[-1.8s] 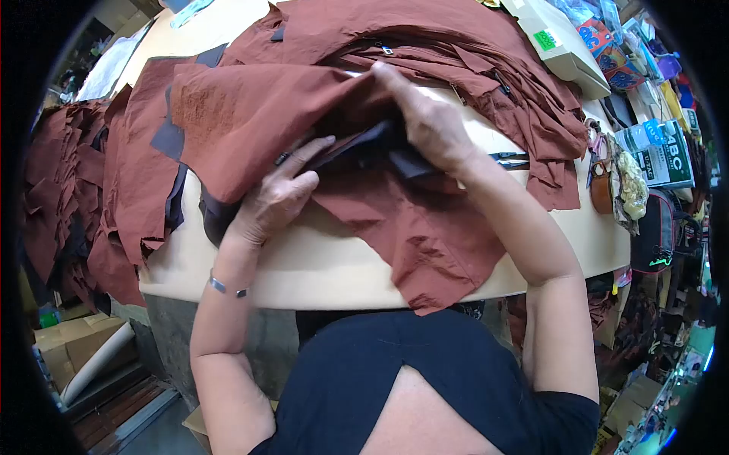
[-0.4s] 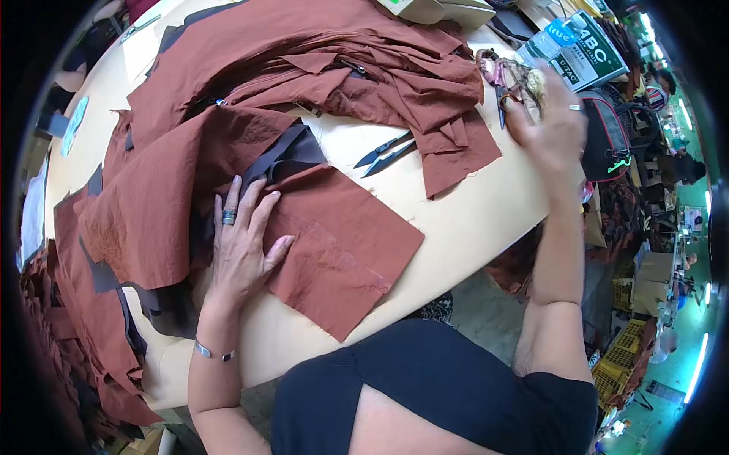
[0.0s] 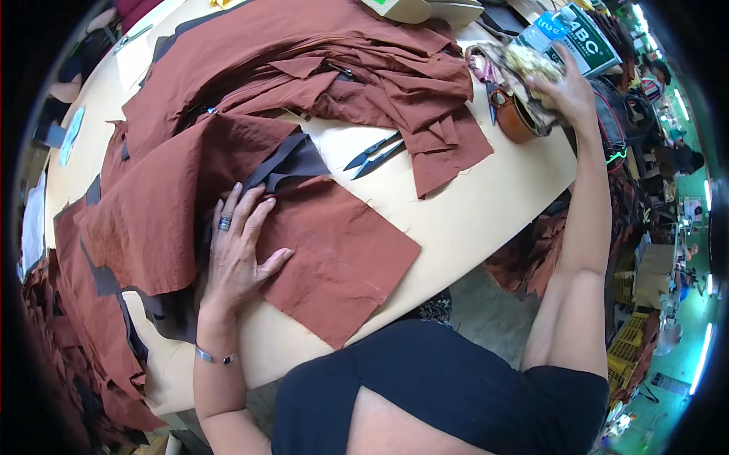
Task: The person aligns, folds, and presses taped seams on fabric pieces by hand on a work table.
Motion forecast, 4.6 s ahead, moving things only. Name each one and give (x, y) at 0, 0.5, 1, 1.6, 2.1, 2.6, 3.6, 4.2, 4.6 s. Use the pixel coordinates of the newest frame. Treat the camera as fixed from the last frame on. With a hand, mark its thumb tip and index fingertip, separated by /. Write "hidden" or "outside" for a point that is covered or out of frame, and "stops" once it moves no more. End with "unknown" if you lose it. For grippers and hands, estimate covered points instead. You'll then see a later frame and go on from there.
rust-red fabric piece with dark lining: (245, 216) (250, 209) (247, 210) (221, 223) (212, 225) (210, 222) (212, 225) (209, 228) (212, 221)
glue-crusted pot cover: (526, 75) (507, 68) stops
left hand: (281, 252)/(271, 199) (281, 253)/(263, 193) (284, 256)/(260, 190) (255, 217)/(245, 188) (257, 215)/(244, 186) (270, 233)/(243, 175) (268, 216)/(228, 180) (272, 226)/(227, 177) (267, 230)/(226, 179)
right hand: (528, 77)/(554, 41) (548, 111)/(564, 89) (519, 143)/(534, 119) (403, 164)/(390, 143) (291, 219)/(266, 215) (293, 212)/(267, 194) (287, 209)/(260, 192) (284, 197)/(258, 193) (289, 211)/(273, 207)

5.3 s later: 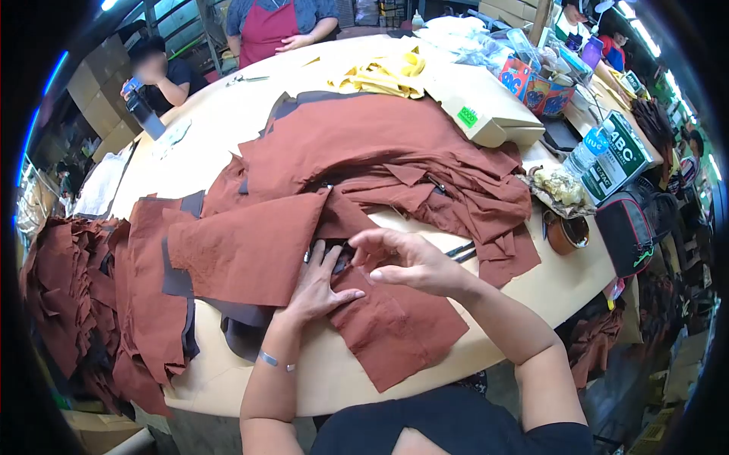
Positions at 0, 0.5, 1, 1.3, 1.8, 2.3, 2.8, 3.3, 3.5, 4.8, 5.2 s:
rust-red fabric piece with dark lining: (308, 267) (313, 277) (320, 277) (328, 272) (309, 270) (304, 269) (298, 262) (309, 274) (307, 269) (322, 265) (320, 267)
left hand: (361, 298)/(340, 245) (360, 296)/(337, 245) (359, 294)/(335, 245) (355, 295)/(333, 244) (360, 298)/(336, 247) (362, 296)/(338, 243) (358, 298)/(336, 245) (360, 297)/(337, 241) (358, 293)/(336, 239) (350, 288)/(335, 234) unknown
right hand: (372, 278)/(351, 244) (386, 277)/(367, 268) (448, 286)/(433, 275) (576, 255)/(591, 238) (568, 257)/(578, 236) (560, 254)/(570, 243) (394, 350)/(352, 308) (388, 273)/(373, 270) (386, 281)/(370, 279) (567, 241)/(575, 228) (565, 254)/(578, 234)

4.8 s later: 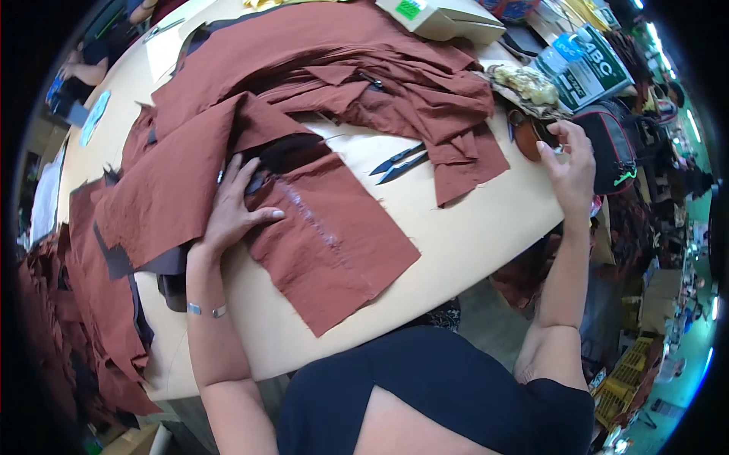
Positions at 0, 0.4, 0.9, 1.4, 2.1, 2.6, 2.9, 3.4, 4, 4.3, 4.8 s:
rust-red fabric piece with dark lining: (245, 199) (242, 202) (238, 206) (234, 210) stops
right hand: (544, 143)/(553, 128) (538, 161)/(551, 141) (512, 157)/(504, 135) (343, 224)/(316, 226) (366, 261)/(338, 258) (383, 297)/(356, 291) (389, 305)/(371, 297) (542, 168)/(551, 134) (515, 141)/(518, 123) (302, 188)/(283, 188) (297, 190)/(278, 194)

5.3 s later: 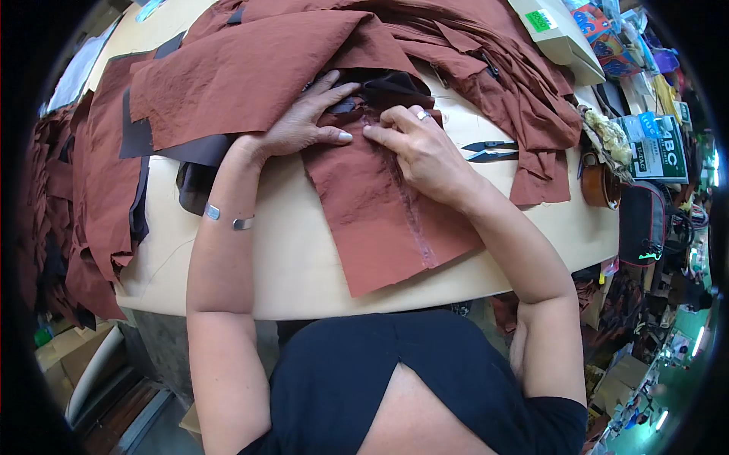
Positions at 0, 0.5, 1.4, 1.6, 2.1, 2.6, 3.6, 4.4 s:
rust-red fabric piece with dark lining: (305, 119) (305, 120) (323, 115) (328, 116) (323, 114) (315, 121) (308, 123) (306, 122)
right hand: (395, 144)/(376, 140) (417, 190)/(389, 178) (592, 202)/(604, 178) (596, 210)/(615, 199) (601, 216)/(617, 209) (421, 174)/(399, 169) (447, 264)/(425, 269) (396, 135)/(370, 123)

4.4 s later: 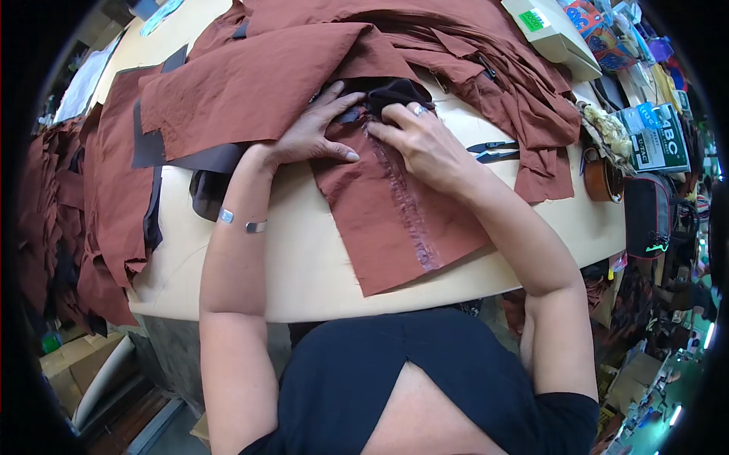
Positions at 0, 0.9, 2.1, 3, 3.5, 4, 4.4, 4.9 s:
rust-red fabric piece with dark lining: (313, 131) (261, 129) (317, 105) (284, 116) (290, 168) (307, 182) (306, 160) (312, 153)
right hand: (400, 140)/(375, 130) (225, 70)/(189, 31) (488, 176)/(507, 126) (443, 61)/(419, 26) (446, 125)/(426, 91) (442, 145)/(432, 109) (442, 187)/(431, 143) (368, 92)/(368, 31)

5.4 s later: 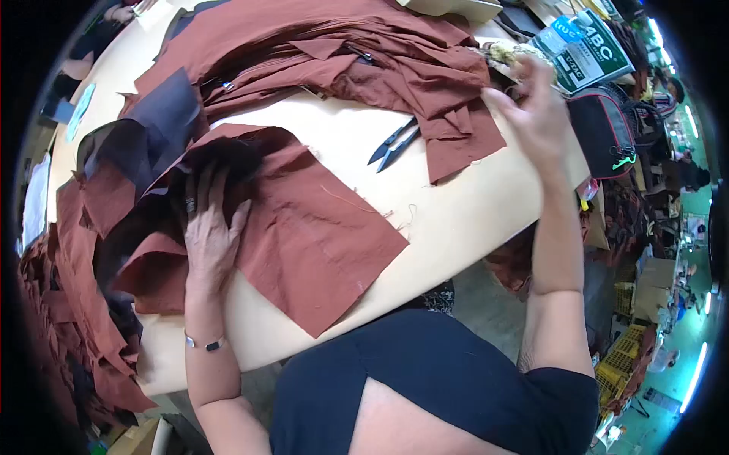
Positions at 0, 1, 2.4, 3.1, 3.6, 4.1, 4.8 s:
rust-red fabric piece with dark lining: (233, 205) (220, 208) (218, 214) (223, 217) (224, 220) (227, 207) (236, 196)
left hand: (245, 202)/(225, 165) (252, 208)/(223, 159) (232, 163)/(226, 149) (234, 162)/(227, 149) (234, 163)/(228, 149) (229, 165)/(224, 149) (226, 166)/(222, 149)
right hand: (488, 91)/(517, 56) (487, 129)/(485, 100) (265, 170)/(256, 163) (280, 176)/(261, 177) (296, 197)/(274, 194) (349, 204)/(321, 203) (538, 143)/(546, 115)

